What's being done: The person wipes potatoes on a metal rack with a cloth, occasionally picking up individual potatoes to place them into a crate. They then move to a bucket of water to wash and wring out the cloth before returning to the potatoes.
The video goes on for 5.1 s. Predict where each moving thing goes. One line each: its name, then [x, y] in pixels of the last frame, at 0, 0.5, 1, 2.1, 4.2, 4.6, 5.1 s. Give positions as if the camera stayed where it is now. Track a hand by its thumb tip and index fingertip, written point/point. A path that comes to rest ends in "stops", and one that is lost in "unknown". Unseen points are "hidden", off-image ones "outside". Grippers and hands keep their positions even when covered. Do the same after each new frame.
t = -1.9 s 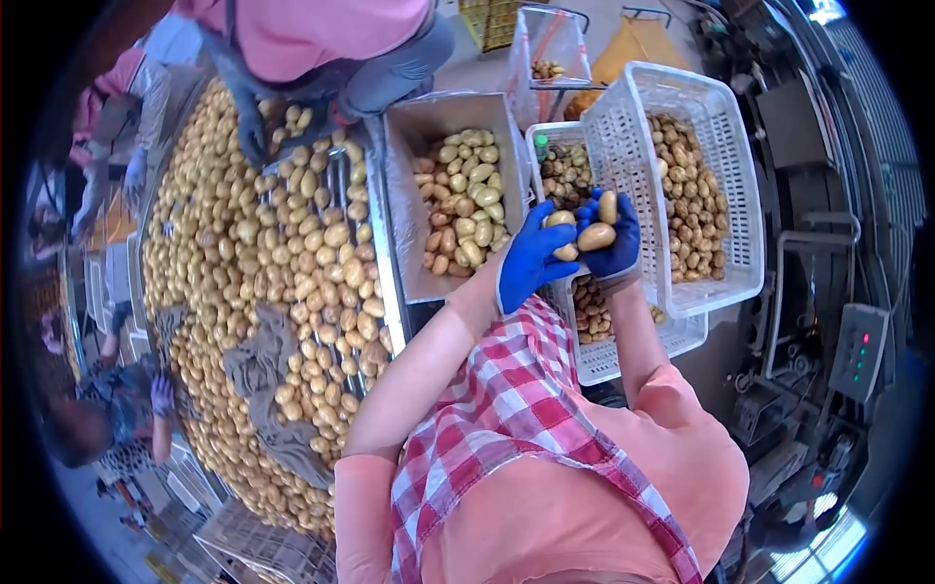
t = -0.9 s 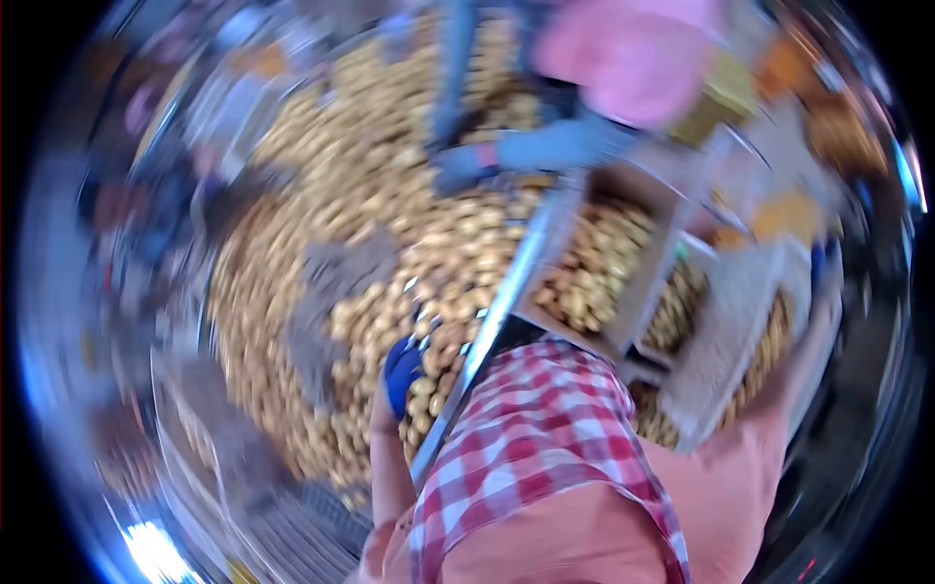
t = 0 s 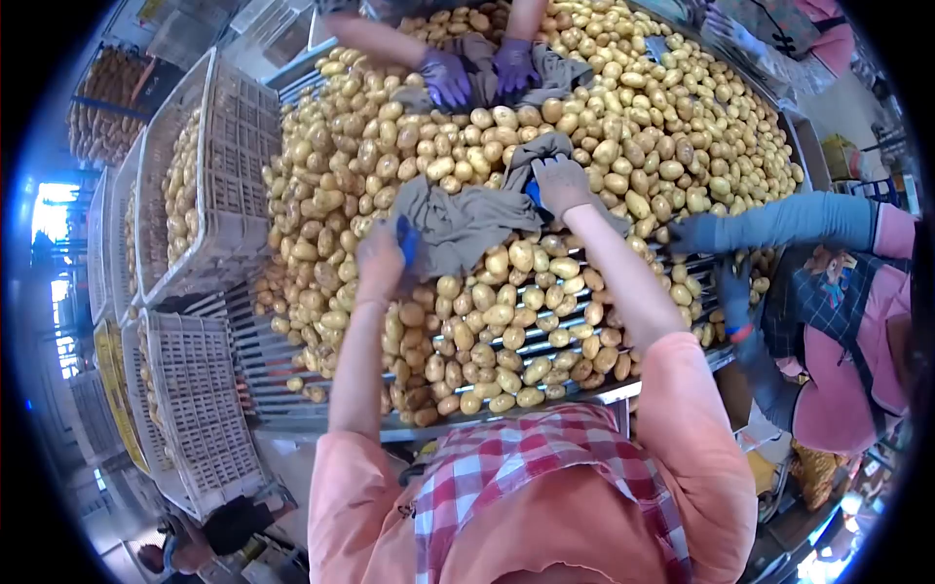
gray-brown cloth: [470, 216] [441, 298] [442, 294] [458, 255] [444, 202] [422, 247] [432, 249]
left hand: [410, 233]/[397, 223] [288, 390]/[281, 368] [388, 330]/[397, 296] [400, 241]/[415, 216] [392, 321]/[385, 296] [343, 409]/[325, 385] [566, 353]/[570, 318]
right hand: [541, 178]/[540, 175] [582, 343]/[562, 322] [447, 255]/[447, 205] [462, 233]/[457, 216] [688, 477]/[703, 474] [502, 307]/[503, 270] [650, 275]/[651, 274]

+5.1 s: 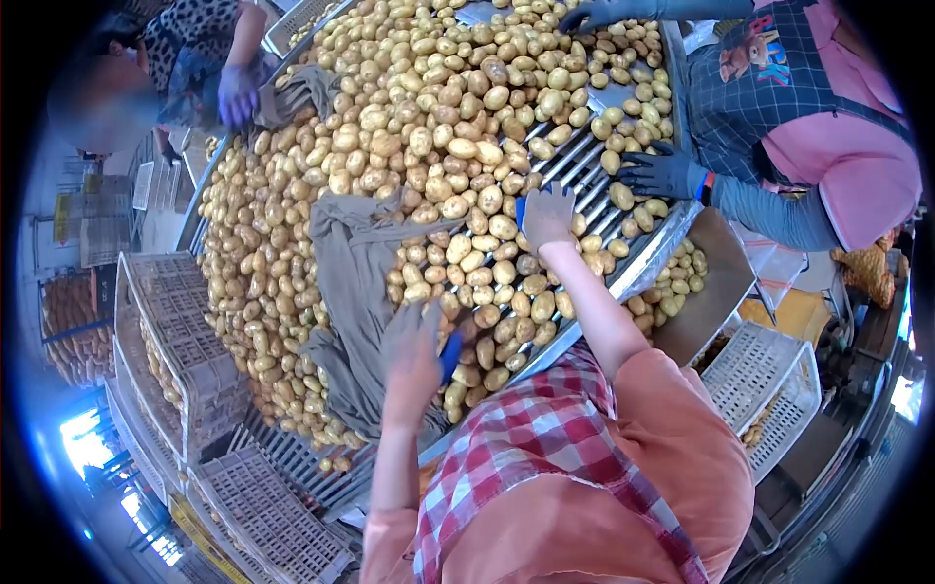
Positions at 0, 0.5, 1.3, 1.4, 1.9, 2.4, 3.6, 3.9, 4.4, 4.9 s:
gray-brown cloth: [358, 299] [358, 299] [358, 299] [358, 299] [358, 299] [356, 291] [390, 354] [389, 320] [426, 192] [398, 191]
oblong yellow potato: hidden hidden [451, 274] [439, 254] [440, 247] [699, 375] hidden hidden hidden hidden
small yellow potato: hidden hidden hidden hidden [496, 227] [694, 391] hidden hidden hidden hidden
left hand: [456, 335]/[439, 304] [518, 192]/[521, 176] [454, 273]/[459, 262] [443, 258]/[443, 240] [455, 264]/[440, 225] [423, 385]/[386, 359] [306, 447]/[293, 446] [233, 376]/[224, 371] [355, 170]/[331, 143] [359, 238]/[336, 208]
right hand: [533, 205]/[536, 203] [547, 206]/[540, 188] [526, 151]/[526, 134] [487, 111]/[479, 95] [509, 216]/[495, 206] [701, 372]/[693, 364] [393, 279]/[381, 268] [502, 211]/[485, 194] [381, 118]/[385, 90] [374, 178]/[382, 168]

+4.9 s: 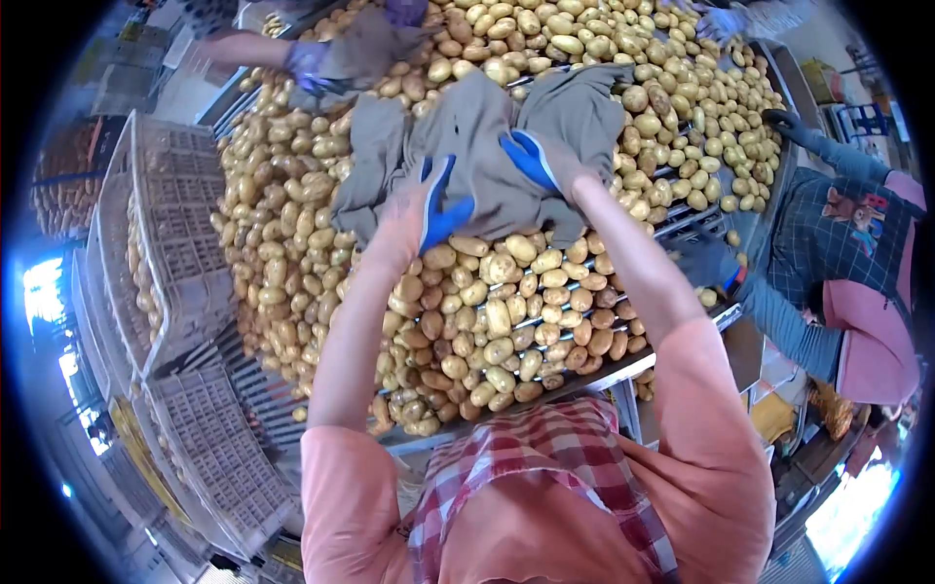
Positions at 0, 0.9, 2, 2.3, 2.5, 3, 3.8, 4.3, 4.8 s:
gray-brown cloth: [482, 153] [480, 170] [428, 134] [423, 174] [435, 243] [435, 195] [478, 291] [446, 193] [461, 282]
left hand: [463, 206]/[445, 158] [384, 188]/[385, 166] [336, 127]/[323, 121] [349, 229]/[340, 217] [377, 330]/[365, 300] [389, 246]/[383, 237] [438, 383]/[431, 349] [396, 252]/[397, 219] [474, 398]/[466, 364]
right hand: [506, 146]/[511, 136] [507, 149]/[507, 123] [359, 63]/[371, 51] [377, 178]/[365, 156] [439, 283]/[418, 259] [386, 162]/[380, 152] [554, 354]/[561, 323] [481, 247]/[480, 239] [624, 329]/[638, 306]

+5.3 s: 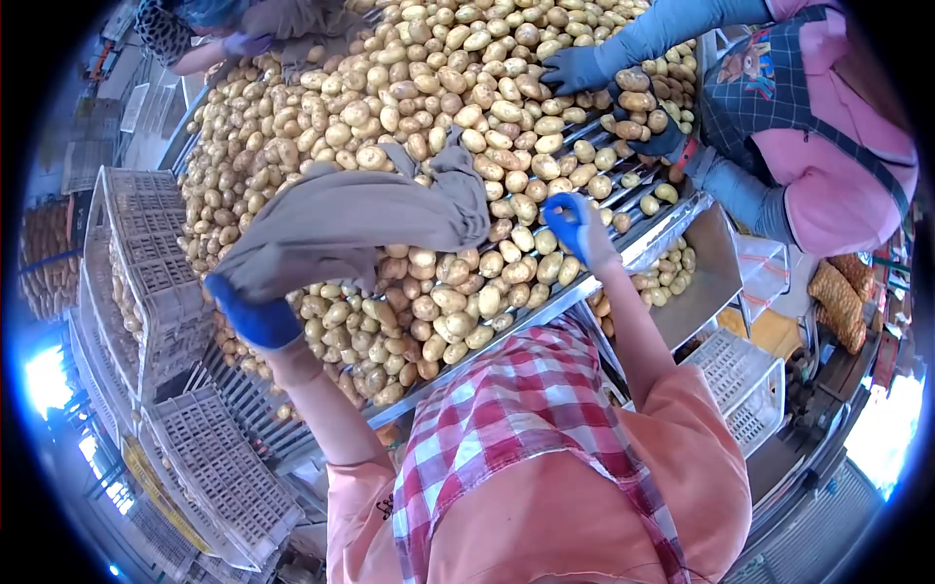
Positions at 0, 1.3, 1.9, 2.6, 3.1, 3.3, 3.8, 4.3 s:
gray-brown cloth: [358, 219] [368, 245] [474, 315] [292, 304] [228, 346] [197, 324] [157, 425] [261, 583]
left hand: [210, 286]/[235, 246] [391, 321]/[386, 313] [501, 318]/[507, 259] [201, 381]/[204, 372] [154, 407]/[151, 402] [170, 409]/[158, 400] [139, 473]/[126, 463] outside
right hand: [547, 219]/[546, 203] [585, 347]/[579, 323] [651, 450]/[647, 441] [481, 307]/[502, 257] [337, 163]/[314, 153] [248, 59]/[243, 46] unknown

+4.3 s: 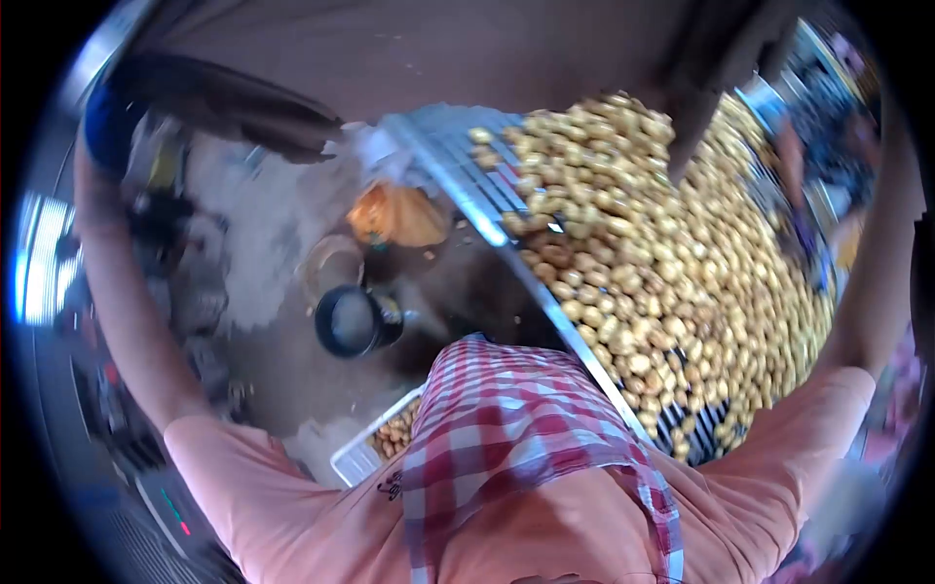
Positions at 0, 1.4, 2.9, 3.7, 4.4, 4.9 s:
gray-brown cloth: [438, 51] [347, 335] hidden [315, 312] [324, 336] [378, 327]
yellow potato: hidden [620, 169] [538, 509] hidden hidden hidden
left hand: [134, 94]/[140, 62] [331, 338]/[335, 339] [328, 302]/[334, 304] [306, 321]/[304, 319] [320, 354]/[316, 355] [376, 338]/[381, 339]

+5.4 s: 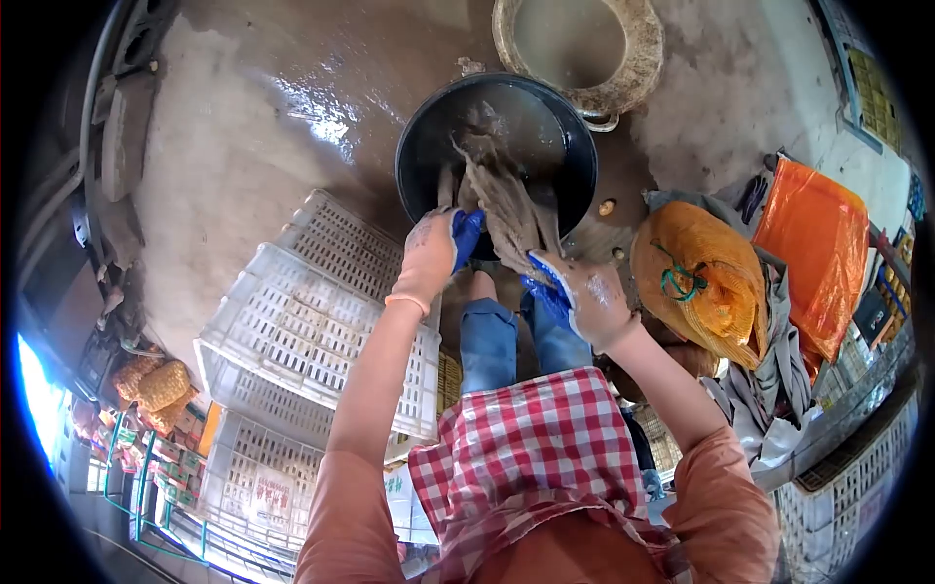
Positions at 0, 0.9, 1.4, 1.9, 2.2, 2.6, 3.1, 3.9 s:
gray-brown cloth: [508, 207] [500, 218] [486, 173] [502, 211] [482, 179] [477, 157] [493, 218] [496, 206]
left hand: [473, 213]/[460, 219] [476, 181]/[500, 170] [484, 179]/[473, 169] [473, 216]/[497, 204] [500, 222]/[487, 189] [471, 158]/[455, 143] [465, 175]/[491, 169] [460, 192]/[484, 187]
right hand: [545, 283]/[537, 256] [513, 248]/[500, 239] [505, 173]/[503, 163] [544, 252]/[532, 212] [508, 209]/[491, 187] [491, 189]/[489, 188] [491, 248]/[481, 222] [508, 205]/[490, 197]

